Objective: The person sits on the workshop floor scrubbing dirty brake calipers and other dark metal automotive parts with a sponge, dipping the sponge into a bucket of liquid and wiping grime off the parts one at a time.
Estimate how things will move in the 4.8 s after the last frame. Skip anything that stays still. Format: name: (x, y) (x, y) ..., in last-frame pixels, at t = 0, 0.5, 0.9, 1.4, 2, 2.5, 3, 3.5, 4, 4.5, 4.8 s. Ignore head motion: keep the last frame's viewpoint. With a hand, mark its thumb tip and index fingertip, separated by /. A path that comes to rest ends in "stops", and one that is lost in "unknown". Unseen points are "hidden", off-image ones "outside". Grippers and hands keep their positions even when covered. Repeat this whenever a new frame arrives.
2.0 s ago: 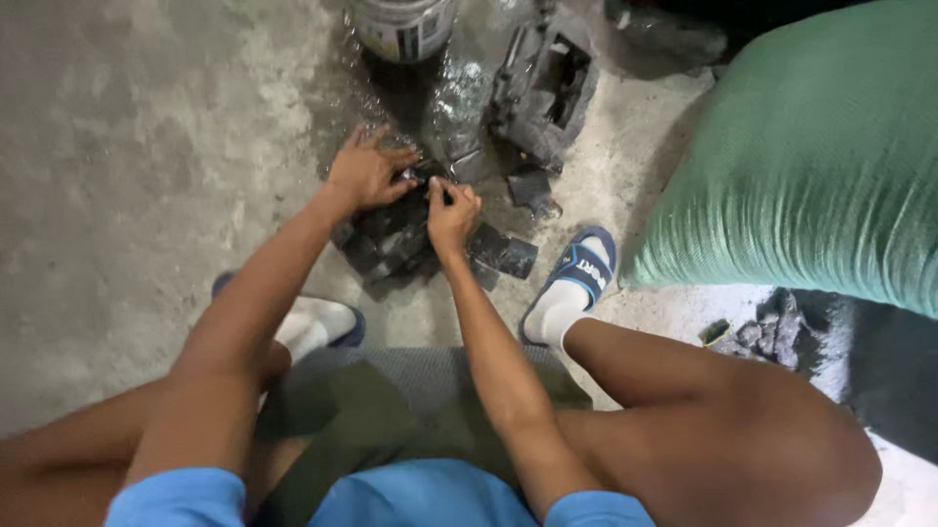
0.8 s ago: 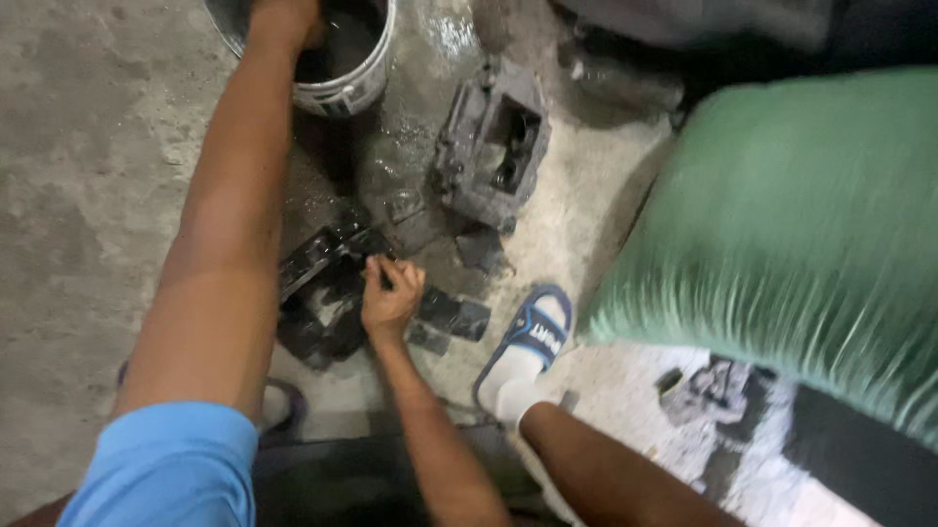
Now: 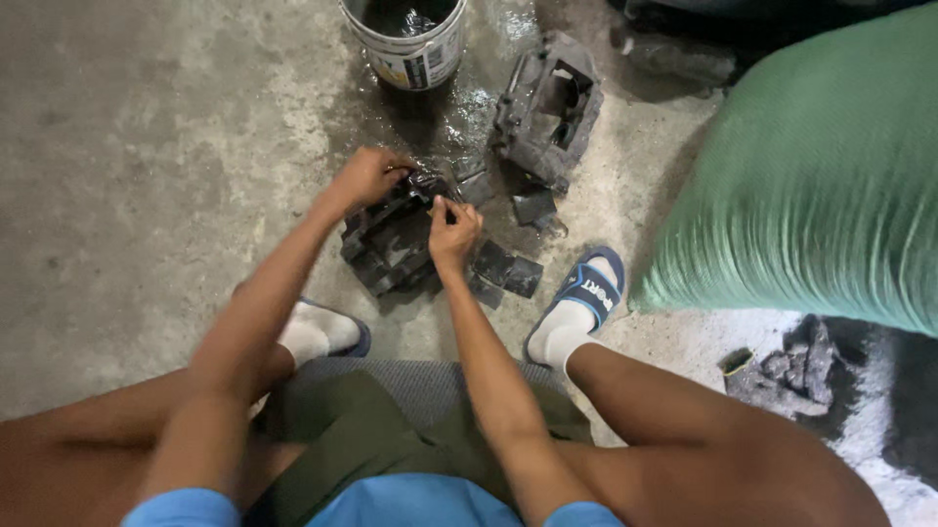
yellow-brown scrubbing sponge: (399, 171) (393, 196) (393, 192) (411, 184) (404, 177) (399, 190) (370, 203) (370, 199) (352, 226) (364, 210) (357, 208)
left hand: (407, 175)/(417, 163) (404, 222)/(402, 184) (407, 223)/(401, 189) (414, 226)/(410, 182) (412, 217)/(414, 184) (404, 191)/(408, 181) (379, 232)/(385, 208) (382, 235)/(389, 200) (362, 232)/(363, 221) (368, 200)/(362, 194) (369, 212)/(361, 194)
right hand: (437, 197)/(441, 200) (435, 196)/(437, 201) (437, 195)/(441, 203) (438, 198)/(442, 205) (440, 198)/(443, 203) (441, 200)/(444, 207) (443, 198)/(445, 208) (442, 193)/(445, 202) (442, 182)/(454, 183) (394, 184)/(399, 171) (388, 183)/(393, 169)

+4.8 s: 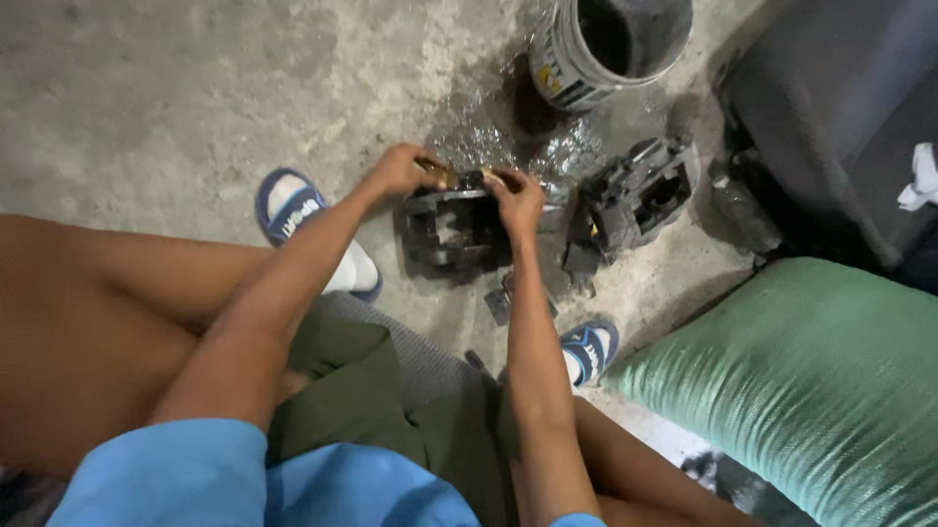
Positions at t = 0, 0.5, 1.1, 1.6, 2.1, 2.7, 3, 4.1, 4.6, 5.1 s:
yellow-brown scrubbing sponge: (437, 176) (446, 175) (453, 169) (442, 168) (431, 156) (439, 164) (446, 161) (452, 160) (435, 154) (424, 155)
left hand: (447, 187)/(445, 165) (468, 193)/(463, 179) (467, 185)/(461, 169) (465, 178)/(449, 178) (442, 142)/(438, 146) (460, 172)/(457, 155) (460, 164)/(451, 148) (461, 162)/(445, 152) (459, 159)/(450, 152) (442, 142)/(434, 147)

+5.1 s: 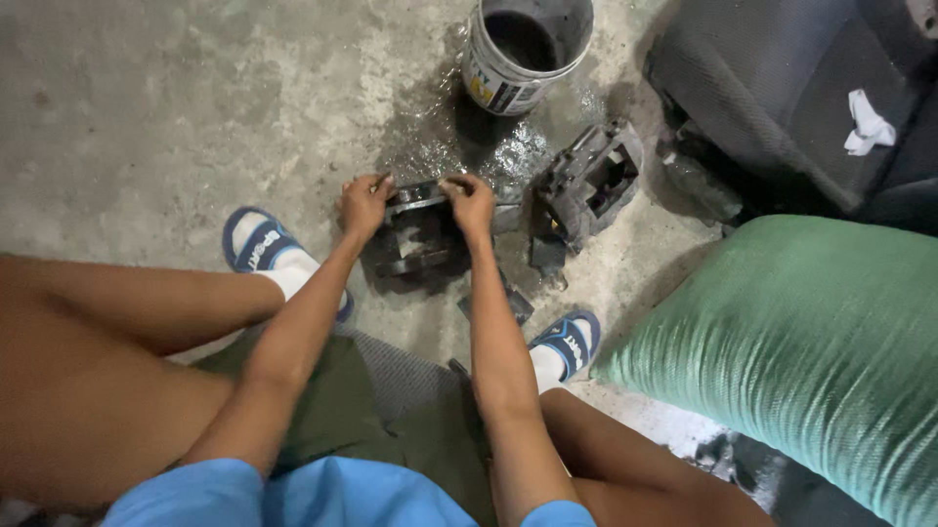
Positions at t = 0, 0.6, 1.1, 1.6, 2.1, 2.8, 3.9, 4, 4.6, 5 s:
wet black brake caliper: (419, 234) (433, 237) (435, 240) (440, 240) (433, 239) stops
small yellow and black scrubbing pad: (450, 186) (528, 38) (465, 116) (406, 189) (400, 194) (400, 198) (428, 199) (427, 200) (423, 211) (422, 201)
left hand: (395, 169)/(390, 176) (397, 185)/(394, 183) (396, 196)/(394, 193) (394, 177)/(395, 179) (369, 175)/(374, 173) (364, 175)/(365, 175) (373, 179)/(376, 181) stops
right hand: (439, 178)/(445, 171) (539, 25)/(538, 14) (520, 42)/(518, 44) (412, 191)/(405, 183) (402, 195)/(413, 186) (407, 207)/(413, 193) (436, 202)/(432, 193) (427, 204)/(423, 196) (416, 202)/(419, 200) (413, 198)/(422, 193)

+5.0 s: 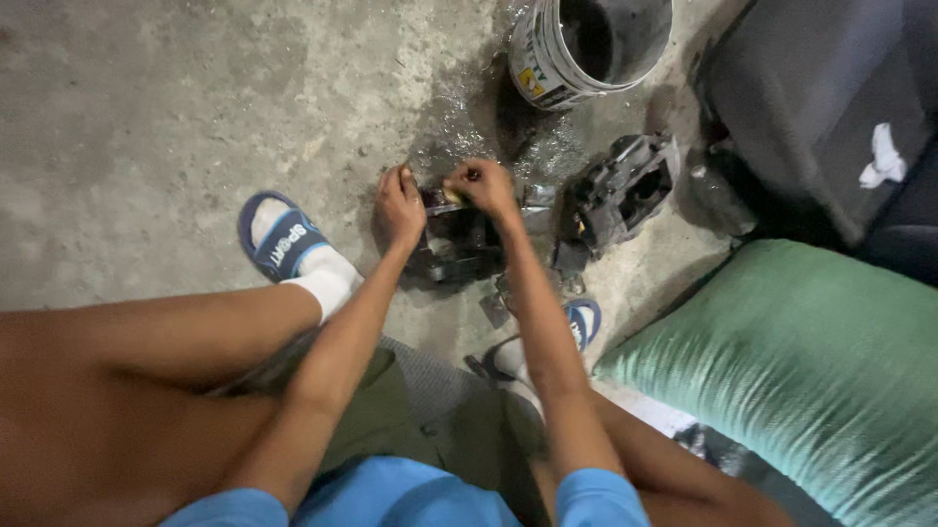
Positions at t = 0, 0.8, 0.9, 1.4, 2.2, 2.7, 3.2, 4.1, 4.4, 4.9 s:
right hand: (443, 188)/(453, 183) (449, 179)/(460, 177) (440, 192)/(451, 186) (446, 182)/(450, 178) (455, 175)/(464, 171) (459, 199)/(459, 183) (446, 195)/(448, 195) (450, 193)/(461, 201) stops

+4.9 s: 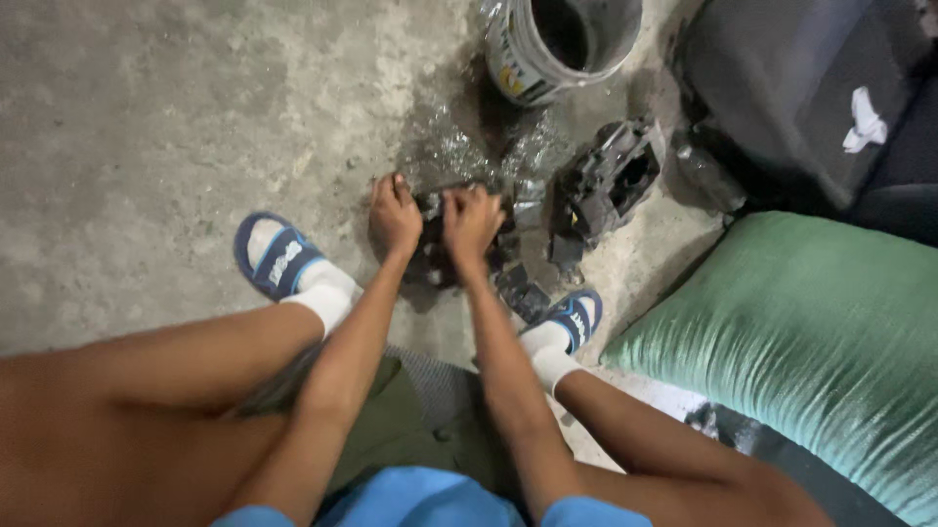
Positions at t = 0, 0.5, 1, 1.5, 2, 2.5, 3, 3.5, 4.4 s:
small yellow and black scrubbing pad: hidden hidden hidden hidden hidden hidden (594, 83) (559, 27) (444, 180)
left hand: (398, 174)/(398, 172) (399, 175)/(397, 173) (398, 178)/(395, 175) (400, 178)/(397, 180) (399, 178)/(397, 180) (397, 177)/(396, 175) (397, 178)/(396, 178) (397, 183)/(396, 183) (428, 198)/(427, 177)
right hand: (443, 192)/(450, 198) (443, 189)/(450, 190) (438, 197)/(446, 196) (438, 190)/(445, 191) (434, 189)/(446, 195) (436, 191)/(446, 194) (616, 63)/(599, 72) (544, 36)/(540, 33) (456, 174)/(446, 164)

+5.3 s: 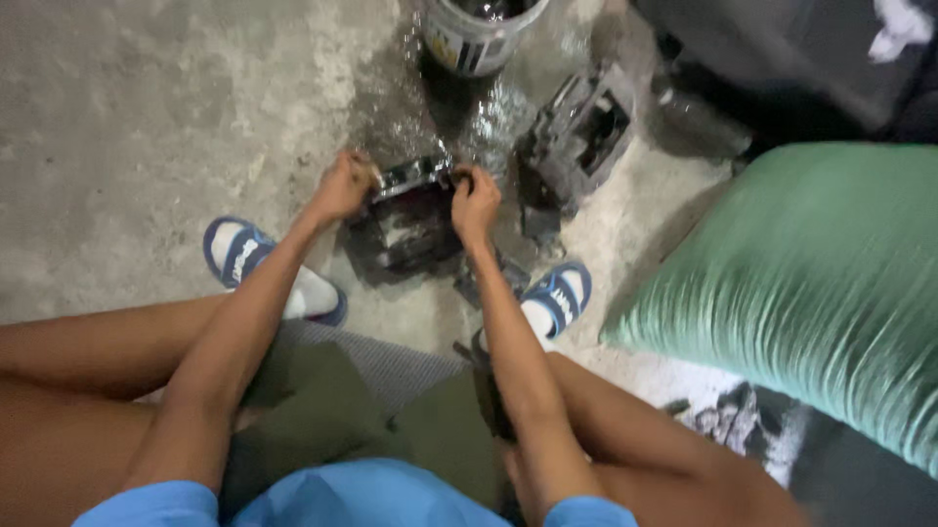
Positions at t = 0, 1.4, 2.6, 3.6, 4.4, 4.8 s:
left hand: (375, 161)/(368, 154) (386, 172)/(382, 174) (389, 166)/(391, 166) (390, 173)/(386, 154) (395, 172)/(388, 160) (390, 174)/(384, 165)

